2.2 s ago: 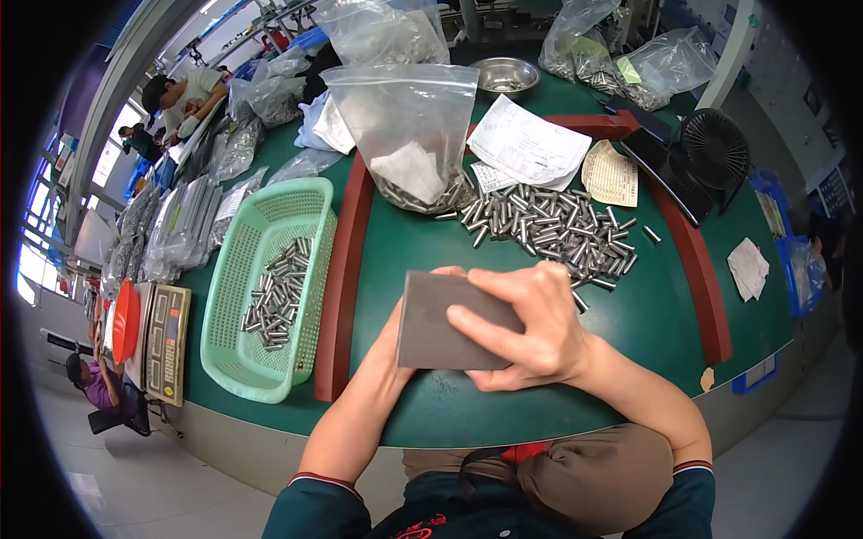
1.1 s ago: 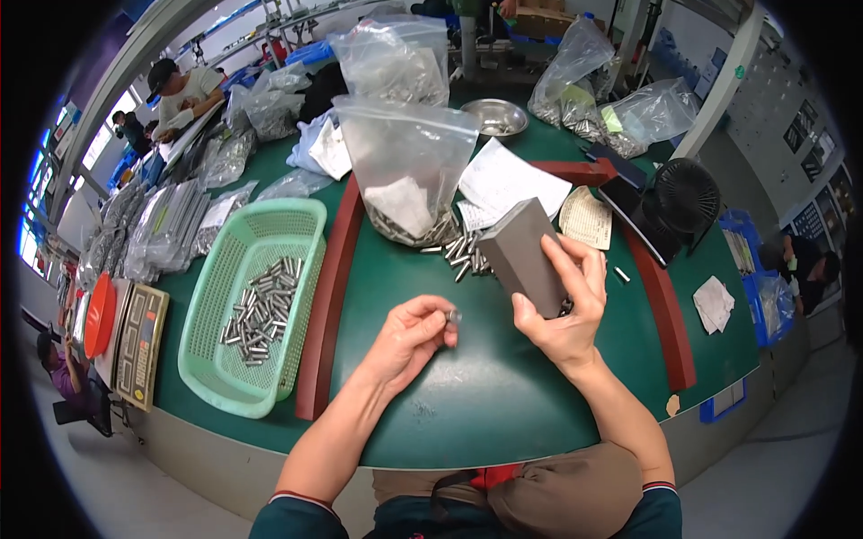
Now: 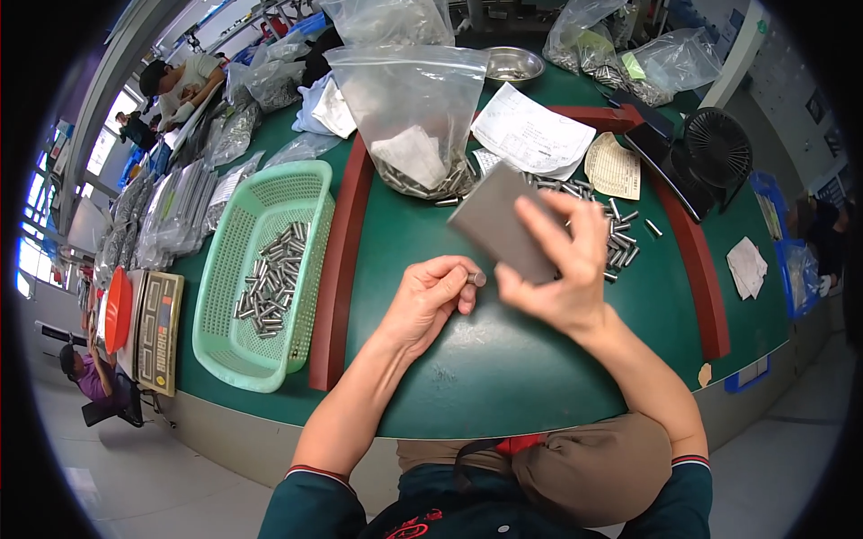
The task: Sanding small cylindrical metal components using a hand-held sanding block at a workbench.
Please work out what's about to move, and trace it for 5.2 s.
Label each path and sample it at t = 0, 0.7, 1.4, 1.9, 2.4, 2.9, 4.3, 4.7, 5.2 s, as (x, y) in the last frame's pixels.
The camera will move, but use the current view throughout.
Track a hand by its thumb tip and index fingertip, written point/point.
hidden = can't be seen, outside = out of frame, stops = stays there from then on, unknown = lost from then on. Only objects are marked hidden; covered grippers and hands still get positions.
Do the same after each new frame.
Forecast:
dark gray sanding block: (510, 226) (508, 237) (485, 252) (462, 306) (503, 243) (541, 207) (560, 201) stops
small cylindrical metal pin: (476, 279) (467, 278) hidden hidden (465, 279) (453, 267) (464, 275) (474, 275) (461, 288)
left hand: (460, 271)/(471, 275) (449, 269)/(465, 272) (448, 268)/(459, 278) (459, 262)/(472, 254) (450, 273)/(472, 251) (436, 252)/(451, 271) (445, 261)/(463, 262) (467, 278)/(466, 247) (448, 291)/(470, 247)
right hand: (506, 269)/(519, 205) (500, 293)/(508, 227) (486, 296)/(492, 232) (475, 349)/(462, 294) (496, 289)/(509, 223) (527, 250)/(552, 189) (549, 243)/(574, 181) (550, 239)/(576, 179) (554, 234)/(577, 177)

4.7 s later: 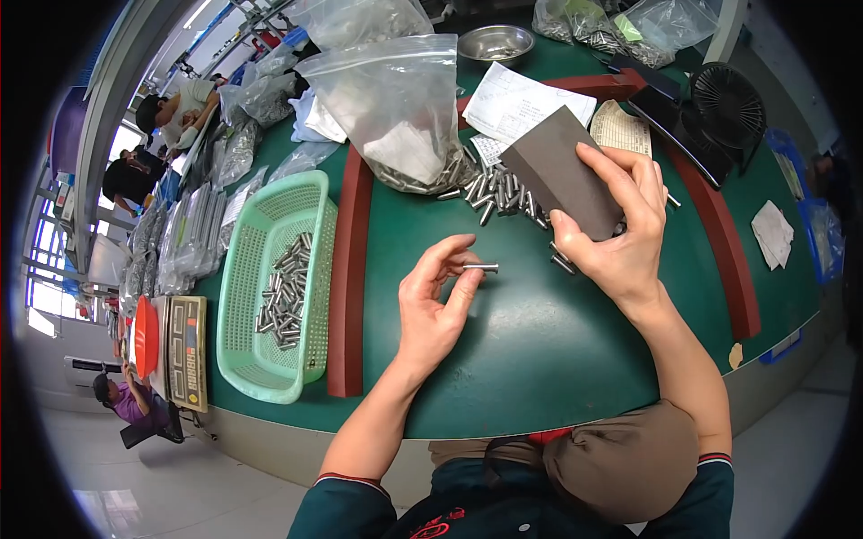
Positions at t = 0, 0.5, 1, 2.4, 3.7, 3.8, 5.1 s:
dark gray sanding block: (564, 175) (565, 173) (582, 168) (558, 188) (535, 210) (537, 207) (518, 232)
small cylindrical metal pin: (481, 267) (471, 281) (476, 281) (477, 259) (459, 251) (458, 251) (479, 269)
left hand: (474, 271)/(469, 239) (458, 285)/(474, 238) (441, 286)/(445, 260) (479, 271)/(472, 253) (456, 259)/(453, 243) (456, 259)/(453, 243) (470, 267)/(479, 257)
right hand: (557, 222)/(576, 153) (561, 215)/(577, 150) (578, 202)/(589, 141) (557, 228)/(565, 165) (541, 248)/(545, 181) (541, 247)/(545, 179) (534, 271)/(519, 205)

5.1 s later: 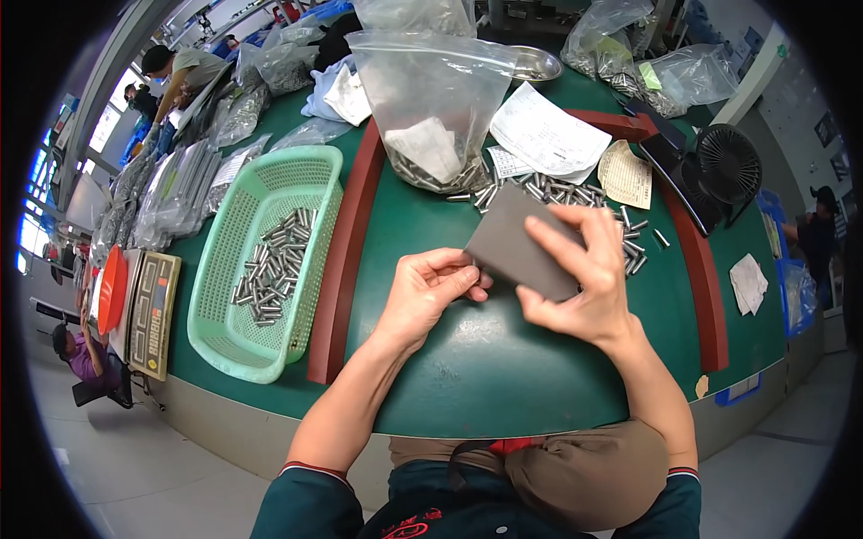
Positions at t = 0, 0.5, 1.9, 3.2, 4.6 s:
dark gray sanding block: (526, 245) (519, 248) (614, 180) (604, 182) (534, 256)
left hand: (473, 271)/(481, 263) (474, 278)/(484, 270) (522, 287)/(530, 269) (452, 263)/(451, 253) (462, 267)/(461, 256)
right hand: (533, 284)/(534, 220) (527, 283)/(531, 221) (593, 204)/(627, 165) (590, 211)/(620, 168) (544, 300)/(534, 236)

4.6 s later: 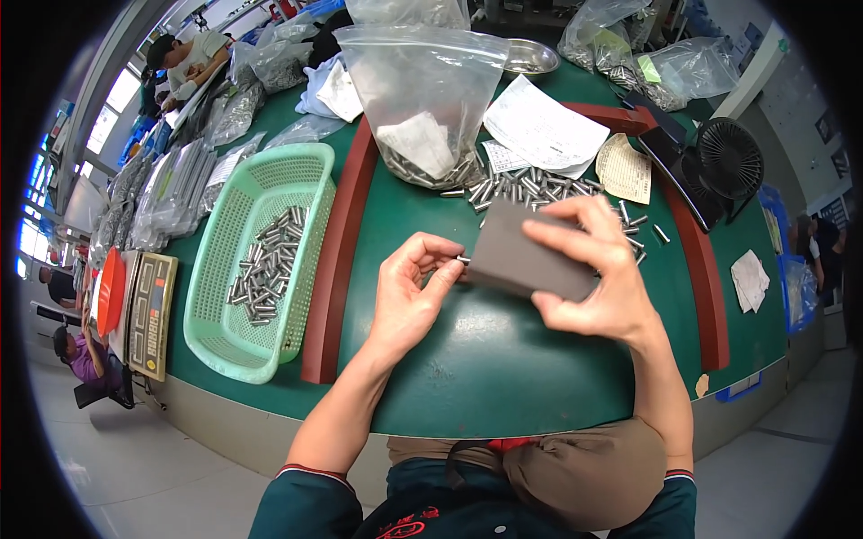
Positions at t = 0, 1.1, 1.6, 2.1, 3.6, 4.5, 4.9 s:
dark gray sanding block: (530, 253) (563, 214) (562, 214) hidden (541, 216) (559, 207) (555, 209)
small cylindrical metal pin: (462, 259) (458, 264) (452, 261) (447, 245) (491, 267) (468, 271) (462, 263)
left hand: (457, 265)/(456, 253) (441, 257)/(456, 242) (434, 258)/(450, 241) (428, 249)/(447, 244) (473, 269)/(486, 279) (446, 258)/(469, 252) (439, 249)/(457, 258)
right hand: (541, 298)/(530, 232) (558, 251)/(573, 196) (558, 251)/(573, 196) unknown

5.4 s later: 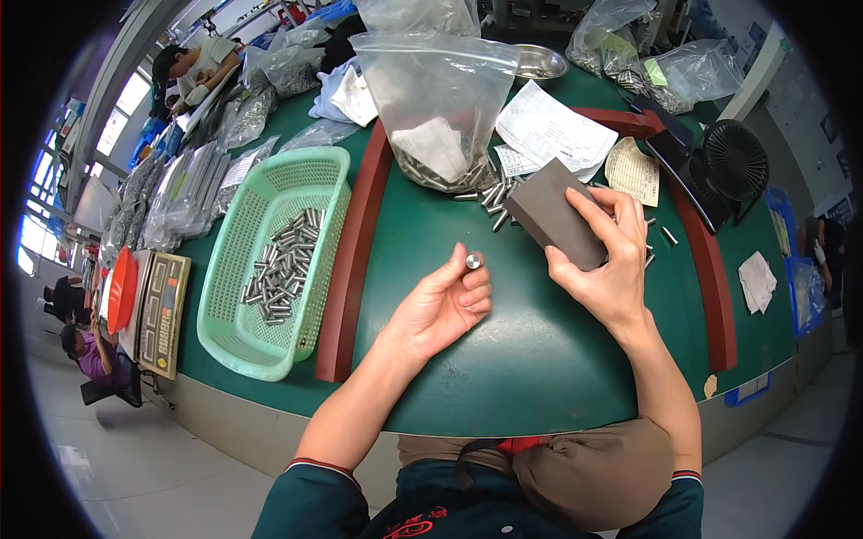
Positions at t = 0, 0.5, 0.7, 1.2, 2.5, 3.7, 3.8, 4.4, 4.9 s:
dark gray sanding block: (560, 216) (569, 211) (578, 206) (581, 205) (576, 209) (626, 179) stops
left hand: (451, 241)/(467, 264) (451, 245)/(462, 269) (451, 242)/(463, 263) (454, 254)/(464, 248) (486, 279)/(485, 259) (545, 286)/(553, 263) (552, 288)/(565, 268) (573, 285)/(574, 282) (559, 277)/(558, 268)
right hand: (558, 254)/(569, 193) (555, 256)/(566, 194) (574, 242)/(593, 182) (571, 239)/(591, 183) (568, 243)/(585, 185) (621, 204)/(633, 159) (626, 204)/(635, 161) (627, 202)/(636, 161) (618, 206)/(632, 162)

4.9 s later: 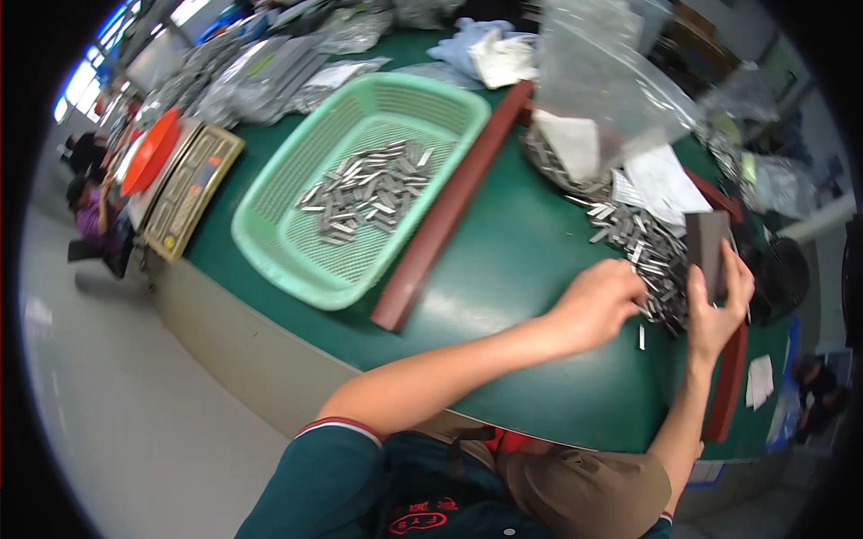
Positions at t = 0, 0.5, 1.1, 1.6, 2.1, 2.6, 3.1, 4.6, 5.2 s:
dark gray sanding block: (708, 256) (694, 256) (694, 255) (692, 255) (681, 255) (642, 270) (646, 270) (686, 255) (680, 255)
small cylindrical metal pin: (645, 311) (585, 259) (583, 260) (584, 263) (583, 263) (584, 265) (600, 283) stops
left hand: (627, 310)/(631, 301) (577, 255)/(586, 260) (576, 255)/(588, 260) (578, 256)/(592, 264) (578, 256)/(595, 261) (584, 264)/(592, 248) (598, 276)/(611, 279) (597, 294)/(614, 282) (599, 285)/(612, 269)
right hand: (694, 271)/(720, 242) (680, 276)/(711, 243) (677, 273)/(709, 243) (680, 275)/(709, 242) (661, 280)/(694, 241) (628, 307)/(654, 252) (630, 313)/(656, 253) (666, 278)/(701, 244) (663, 280)/(697, 242)

